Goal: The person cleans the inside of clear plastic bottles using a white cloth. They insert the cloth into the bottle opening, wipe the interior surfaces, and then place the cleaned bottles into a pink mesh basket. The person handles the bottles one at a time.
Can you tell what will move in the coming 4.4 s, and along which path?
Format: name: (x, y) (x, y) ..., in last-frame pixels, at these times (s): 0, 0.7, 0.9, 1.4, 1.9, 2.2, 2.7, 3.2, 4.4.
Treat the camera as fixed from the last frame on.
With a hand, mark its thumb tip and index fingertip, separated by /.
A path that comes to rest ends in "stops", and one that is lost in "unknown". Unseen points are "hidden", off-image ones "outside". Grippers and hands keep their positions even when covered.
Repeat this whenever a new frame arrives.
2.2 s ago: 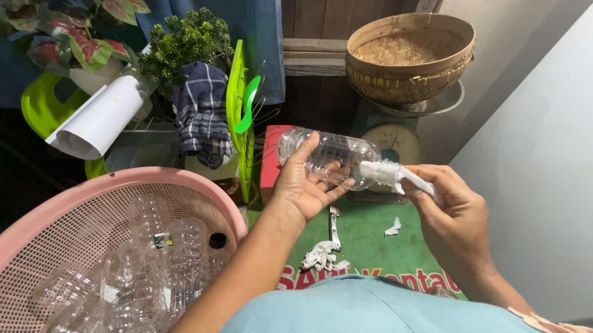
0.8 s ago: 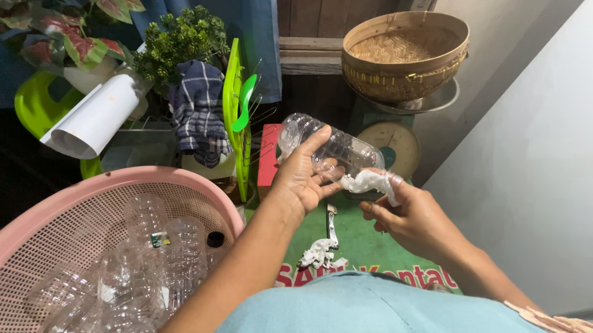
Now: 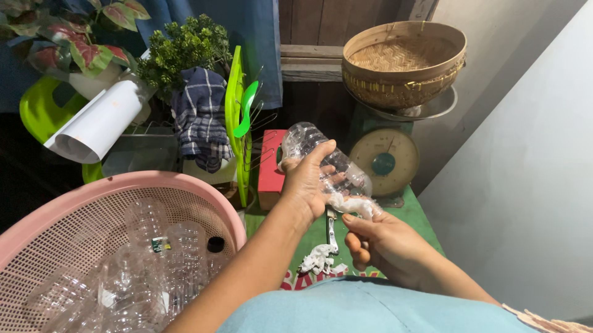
clear plastic bottle: (328, 166) (315, 161) (310, 163) (310, 165) (318, 169) (323, 162) (310, 159) (357, 180) (320, 172)
white tissue cloth: (354, 205) (348, 196) (349, 190) (355, 191) (357, 187) (361, 183) (387, 191) (402, 172) (404, 177)
left hand: (332, 146)/(311, 153) (313, 135)/(307, 144) (305, 135)/(304, 146) (303, 137)/(308, 153) (308, 138)/(319, 154) (316, 134)/(319, 147) (303, 131)/(313, 149) (348, 138)/(373, 152) (302, 138)/(322, 154)
right hand: (349, 218)/(345, 223) (354, 217)/(343, 209) (368, 203)/(354, 199) (369, 210)/(356, 194) (376, 203)/(371, 192) (390, 217)/(374, 191) (406, 187)/(403, 186) (404, 167)/(400, 158) (410, 167)/(405, 163)

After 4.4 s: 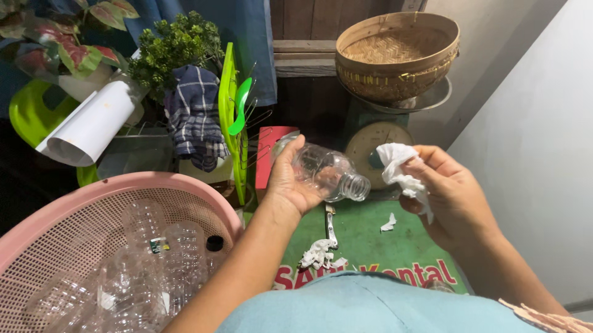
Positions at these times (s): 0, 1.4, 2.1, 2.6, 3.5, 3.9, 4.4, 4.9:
clear plastic bottle: (319, 169) (318, 172) (320, 174) (317, 172) (328, 161) (328, 159) (337, 152) (317, 150)
white tissue cloth: (403, 172) (377, 185) (376, 186) (364, 187) (347, 192) (345, 198) (355, 190) (340, 179)
left hand: (300, 135)/(321, 151) (302, 144)/(315, 165) (307, 143)/(320, 165) (305, 142)/(317, 164) (334, 136)/(311, 144) (337, 134)/(304, 140) (350, 130)/(315, 129) (316, 121)/(309, 130)
right hand: (410, 162)/(404, 158) (381, 197)/(381, 183) (393, 195)/(390, 181) (395, 202)/(376, 183) (351, 225)/(357, 182) (345, 223)/(345, 204) (370, 194)/(397, 222) (375, 203)/(355, 195)

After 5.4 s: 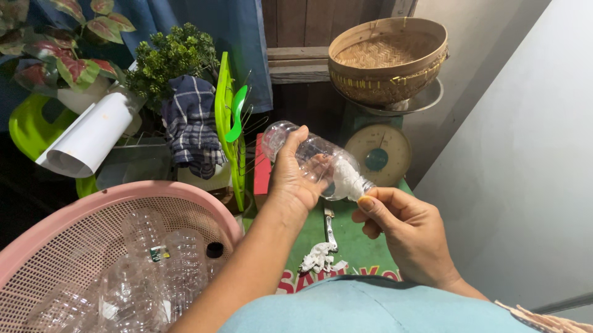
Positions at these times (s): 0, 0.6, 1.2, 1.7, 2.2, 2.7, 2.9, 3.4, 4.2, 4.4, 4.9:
clear plastic bottle: (314, 160) (288, 151) (297, 151) (290, 151) (295, 152) (294, 144) (301, 147) (330, 143) (401, 44) (400, 49) (386, 70)
white tissue cloth: (347, 180) (329, 168) (343, 175) (343, 173) (344, 175) (336, 166) (344, 172) (377, 164) (392, 119) (398, 120) (392, 114)
left hand: (303, 128)/(312, 145) (272, 120)/(279, 134) (287, 120)/(285, 132) (281, 120)/(281, 135) (290, 120)/(282, 133) (285, 115)/(281, 130) (296, 116)/(288, 130) (332, 111)/(318, 130) (443, 33)/outside (434, 40)/(360, 15) (420, 41)/(355, 41)
right hand: (369, 202)/(359, 202) (413, 173)/(408, 168) (372, 180)/(362, 186) (398, 176)/(395, 165) (363, 186)/(358, 187) (394, 185)/(385, 183) (394, 186)/(377, 183) (400, 179)/(389, 179) (426, 147)/(409, 144) (436, 145)/(420, 143) (394, 160)/(411, 104)

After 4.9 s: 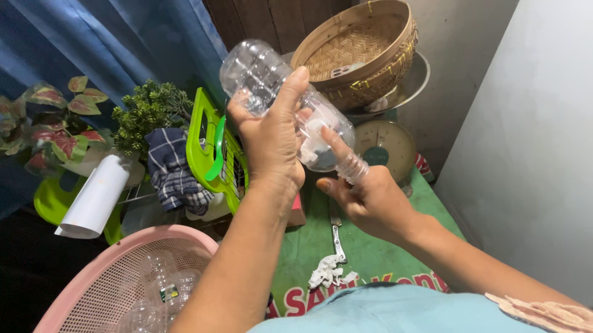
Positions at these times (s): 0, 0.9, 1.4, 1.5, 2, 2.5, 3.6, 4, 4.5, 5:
clear plastic bottle: (290, 107) (298, 112) (288, 108) (285, 111) (284, 117) (266, 115) (235, 112) (308, 171) (317, 178) (296, 176)
white tissue cloth: (315, 144) (324, 165) (316, 158) (314, 159) (323, 157) (323, 156) (358, 168) (343, 169) (365, 179) (361, 161)
left hand: (303, 79)/(259, 82) (309, 77)/(263, 90) (292, 75)/(259, 87) (290, 76)/(260, 87) (286, 81)/(259, 96) (266, 77)/(243, 92) (232, 79)/(205, 94) (297, 131)/(313, 136) (308, 139)/(329, 145) (281, 137)/(308, 145)
right hand: (330, 188)/(330, 132) (329, 183)/(322, 160) (353, 185)/(328, 162) (350, 186)/(327, 163) (350, 183)/(342, 173) (364, 182)/(361, 188) (375, 175)/(367, 180) (357, 180)/(349, 188) (356, 174)/(347, 169) (401, 151)/(391, 145)

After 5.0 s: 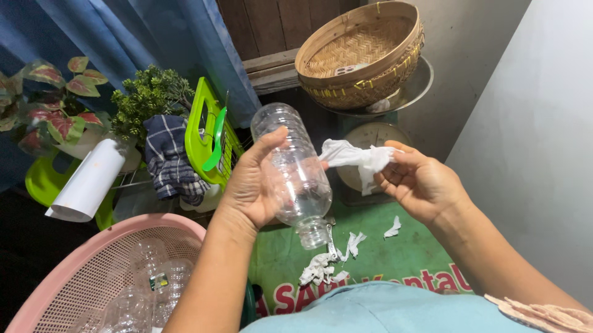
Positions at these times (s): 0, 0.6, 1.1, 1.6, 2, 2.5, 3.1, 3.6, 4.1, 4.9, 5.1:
clear plastic bottle: (294, 171) (336, 179) (306, 176) (310, 171) (301, 174) (327, 187) (286, 157) (289, 158) (290, 157) (302, 140) (303, 139)
white tissue cloth: (359, 160) (378, 168) (371, 162) (344, 167) (368, 164) (374, 171) (379, 177) (357, 183) (349, 178) (340, 192) (339, 188)
left hand: (281, 131)/(306, 141) (330, 143)/(354, 139) (290, 134)/(313, 139) (282, 123)/(328, 137) (279, 131)/(320, 139) (313, 148)/(346, 141) (267, 122)/(281, 136) (267, 125)/(281, 138) (271, 123)/(283, 139) (311, 106)/(272, 120) (313, 107)/(273, 119)
right hand: (398, 153)/(389, 146) (385, 143)/(374, 136) (396, 148)/(393, 133) (352, 183)/(348, 166) (396, 147)/(394, 143) (383, 146)/(366, 145) (381, 150)/(372, 144) (353, 174)/(354, 166) (358, 177)/(355, 167) (328, 196)/(314, 188) (339, 193)/(318, 186)

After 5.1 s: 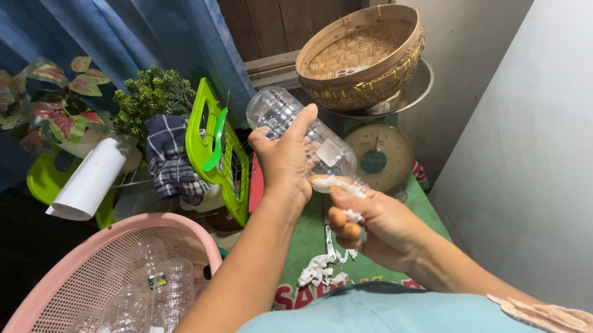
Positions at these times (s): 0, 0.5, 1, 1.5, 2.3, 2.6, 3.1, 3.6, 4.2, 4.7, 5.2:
clear plastic bottle: (305, 140) (308, 134) (312, 141) (320, 139) (316, 153) (314, 155) (313, 151) (316, 158) stops
white tissue cloth: (339, 189) (350, 179) (346, 178) (356, 160) (335, 191) (340, 183) (347, 174) (340, 194) (343, 181) (351, 172) (334, 187)
left hand: (314, 109)/(276, 120) (307, 102)/(282, 106) (317, 110)/(286, 118) (321, 114)/(299, 115) (322, 125)/(285, 126) (321, 131)/(283, 126) (308, 138)/(284, 119) (317, 133)/(286, 138) (317, 138)/(281, 126) (303, 147)/(289, 129) (313, 140)/(281, 131)
right hand: (340, 194)/(319, 187) (359, 179)/(339, 184) (352, 182)/(367, 216) (377, 171)/(412, 194) (350, 196)/(346, 206) (354, 190)/(377, 207) (359, 179)/(382, 198) (344, 203)/(335, 205) (359, 191)/(383, 205) (368, 176)/(366, 193) (349, 197)/(350, 206)

